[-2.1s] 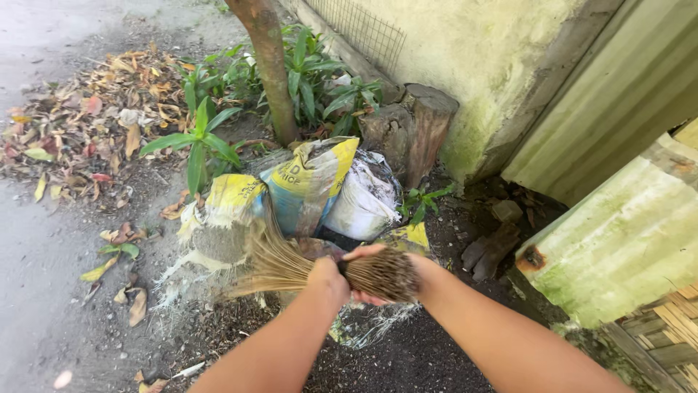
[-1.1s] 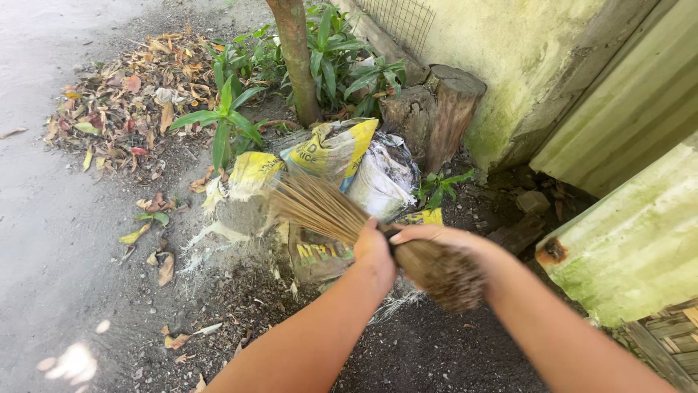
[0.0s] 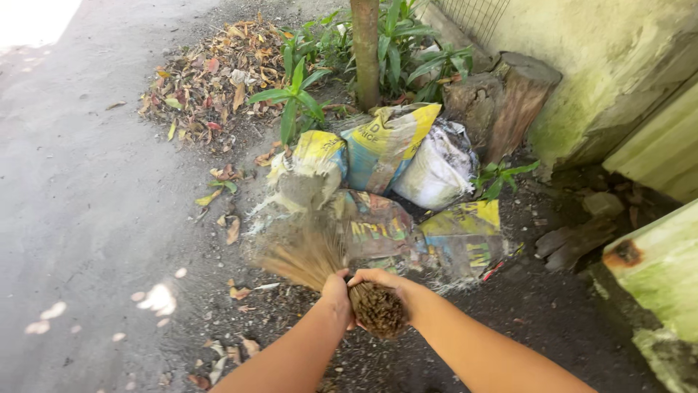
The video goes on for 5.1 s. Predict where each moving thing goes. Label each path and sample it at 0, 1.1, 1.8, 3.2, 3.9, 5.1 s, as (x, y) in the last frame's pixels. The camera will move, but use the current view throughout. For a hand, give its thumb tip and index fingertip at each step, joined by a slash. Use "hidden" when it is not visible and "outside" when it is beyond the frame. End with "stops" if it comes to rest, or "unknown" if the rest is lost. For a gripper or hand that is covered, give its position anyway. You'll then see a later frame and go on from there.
stick broom with black band: (327, 273) (267, 258) (285, 288) (294, 361) (238, 341) (234, 382)
left hand: (347, 267)/(361, 281) (286, 260)/(305, 270) (310, 290)/(327, 305) (335, 371)/(341, 381) (270, 364)/(278, 374) (266, 365)/(274, 375)
right hand: (353, 278)/(350, 299) (274, 277)/(272, 289) (290, 309)/(283, 331) outside outside outside

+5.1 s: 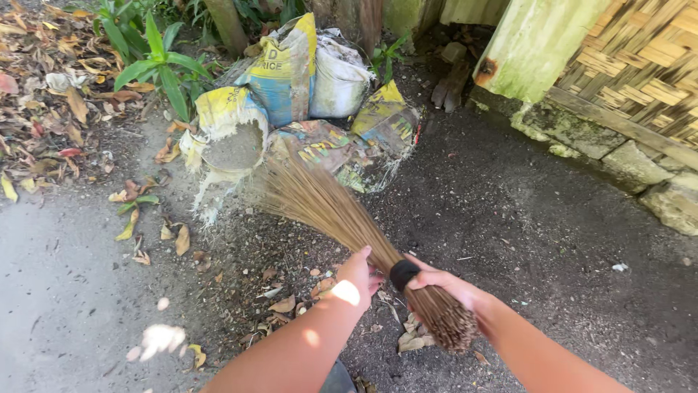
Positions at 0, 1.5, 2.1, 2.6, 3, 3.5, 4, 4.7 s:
stick broom with black band: (376, 249) (327, 256) (488, 308) (411, 323) (497, 380) (275, 362) outside outside
left hand: (369, 248)/(372, 258) (352, 241)/(360, 258) (413, 273)/(417, 291) (402, 303)/(407, 311) (364, 329)/(374, 333) (282, 335)/(301, 337) (289, 358)/(301, 367) (403, 372)/(415, 385)
right hand: (413, 283)/(407, 258) (377, 275)/(365, 298) (473, 289)/(460, 299) (469, 358)/(444, 381) (494, 354)/(482, 357) outside outside outside

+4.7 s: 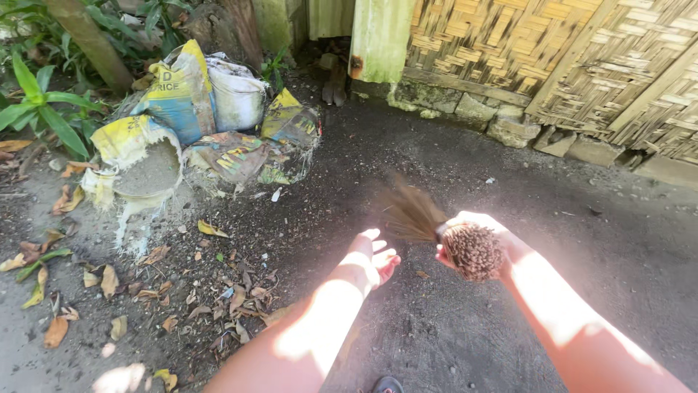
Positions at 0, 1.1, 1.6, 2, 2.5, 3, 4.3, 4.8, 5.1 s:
stick broom with black band: (438, 229) (526, 219) (494, 218) (518, 161) (494, 200) (452, 213) (264, 225) (380, 214) (378, 220)
left hand: (374, 233)/(386, 245) (419, 222)/(426, 230) (447, 211)/(446, 223) (420, 206)/(426, 211) (421, 202)/(427, 207) (392, 223)/(395, 231) (291, 222)/(297, 239) (345, 195)/(348, 210) (359, 202)/(360, 214)
right hand: (460, 220)/(448, 233) (522, 207)/(515, 214) (545, 214)/(520, 234) (516, 151)/(509, 156) (545, 189)/(523, 209) (457, 201)/(450, 215) (284, 241)/(276, 259) (368, 204)/(365, 213) (376, 221)/(372, 232)

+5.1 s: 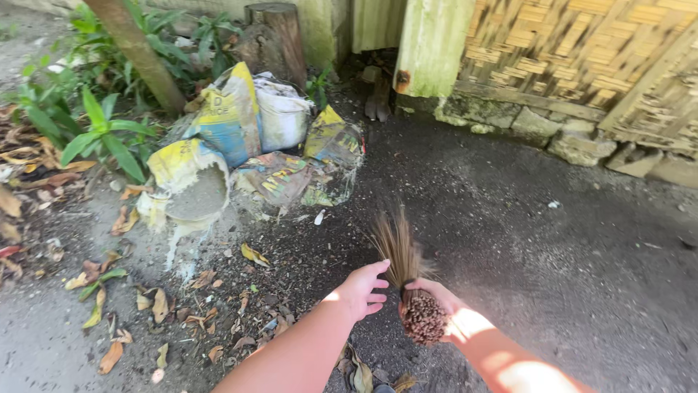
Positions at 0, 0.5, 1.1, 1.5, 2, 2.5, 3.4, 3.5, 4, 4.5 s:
stick broom with black band: (410, 284) (395, 257) (349, 222) (283, 235) (263, 200) (281, 244) (234, 225) (236, 222) (223, 272) (238, 304)
left hand: (387, 262)/(385, 270) (382, 257)/(398, 271) (303, 226)/(321, 251) (255, 233)/(272, 254) (248, 219)/(268, 237) (250, 226)/(266, 239) (264, 214)/(281, 225) (265, 217)/(285, 228) (270, 260)/(280, 269) (286, 277)/(296, 285)
right hand: (409, 286)/(404, 298) (384, 262)/(376, 276) (342, 213)/(345, 222) (281, 227)/(285, 242) (267, 197)/(273, 212) (290, 244)/(303, 241) (231, 222)/(238, 244) (232, 227)/(234, 246) (251, 260)/(247, 290) (260, 290)/(267, 313)

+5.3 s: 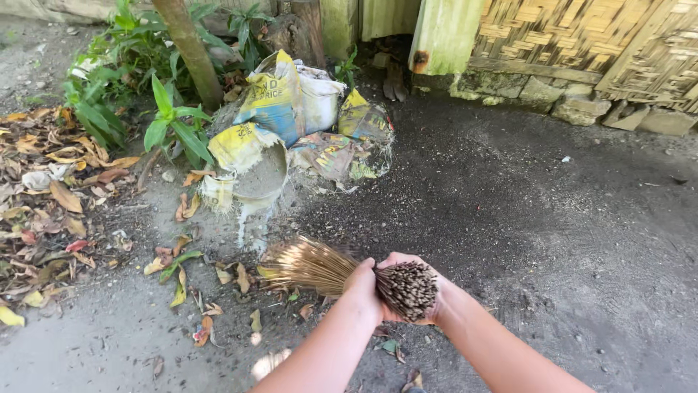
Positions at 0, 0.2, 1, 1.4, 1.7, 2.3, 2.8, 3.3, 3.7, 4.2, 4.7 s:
stick broom with black band: (349, 277) (347, 267) (330, 294) (504, 310) (572, 348) (485, 319) (460, 346) (494, 353) outside outside outside
left hand: (377, 258)/(396, 268) (381, 250)/(389, 270) (372, 279)/(385, 304) (461, 285)/(473, 301) (442, 314)/(452, 319) (497, 302)/(507, 325) (464, 321)/(474, 331) (503, 332)/(507, 349) (368, 359)/(375, 374) (357, 373)/(361, 392) (282, 381)/outside
right hand: (387, 261)/(375, 277) (393, 259)/(376, 278) (381, 303)/(358, 330) (526, 325)/(510, 329) (575, 328)/(556, 330) (583, 347)/(543, 365) (491, 339)/(482, 353) (522, 359)/(495, 362) (379, 371)/(357, 384) outside outside

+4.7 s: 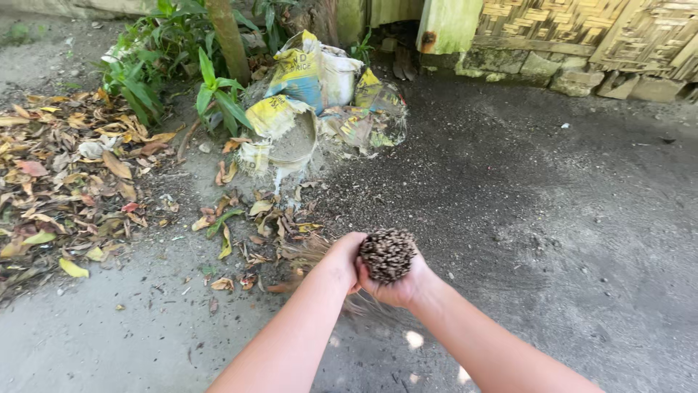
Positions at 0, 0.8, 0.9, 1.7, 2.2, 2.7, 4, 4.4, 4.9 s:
stick broom with black band: (371, 262) (485, 321) (489, 315) (401, 358) (307, 332) (265, 343) (205, 266) (307, 221) (292, 200)
left hand: (370, 237)/(373, 249) (476, 281)/(479, 294) (479, 275)/(483, 286) (386, 316)/(393, 333) (301, 295)/(307, 322) (271, 294)/(272, 310) (225, 239)/(233, 248) (312, 228)/(307, 230) (271, 188)/(280, 195)
right hand: (385, 244)/(368, 247) (505, 292)/(485, 291) (511, 290)/(495, 290) (405, 322)/(386, 335) (323, 321)/(285, 329) (271, 305)/(243, 331) (229, 274)/(212, 299) (318, 185)/(316, 207) (301, 188)/(294, 202)

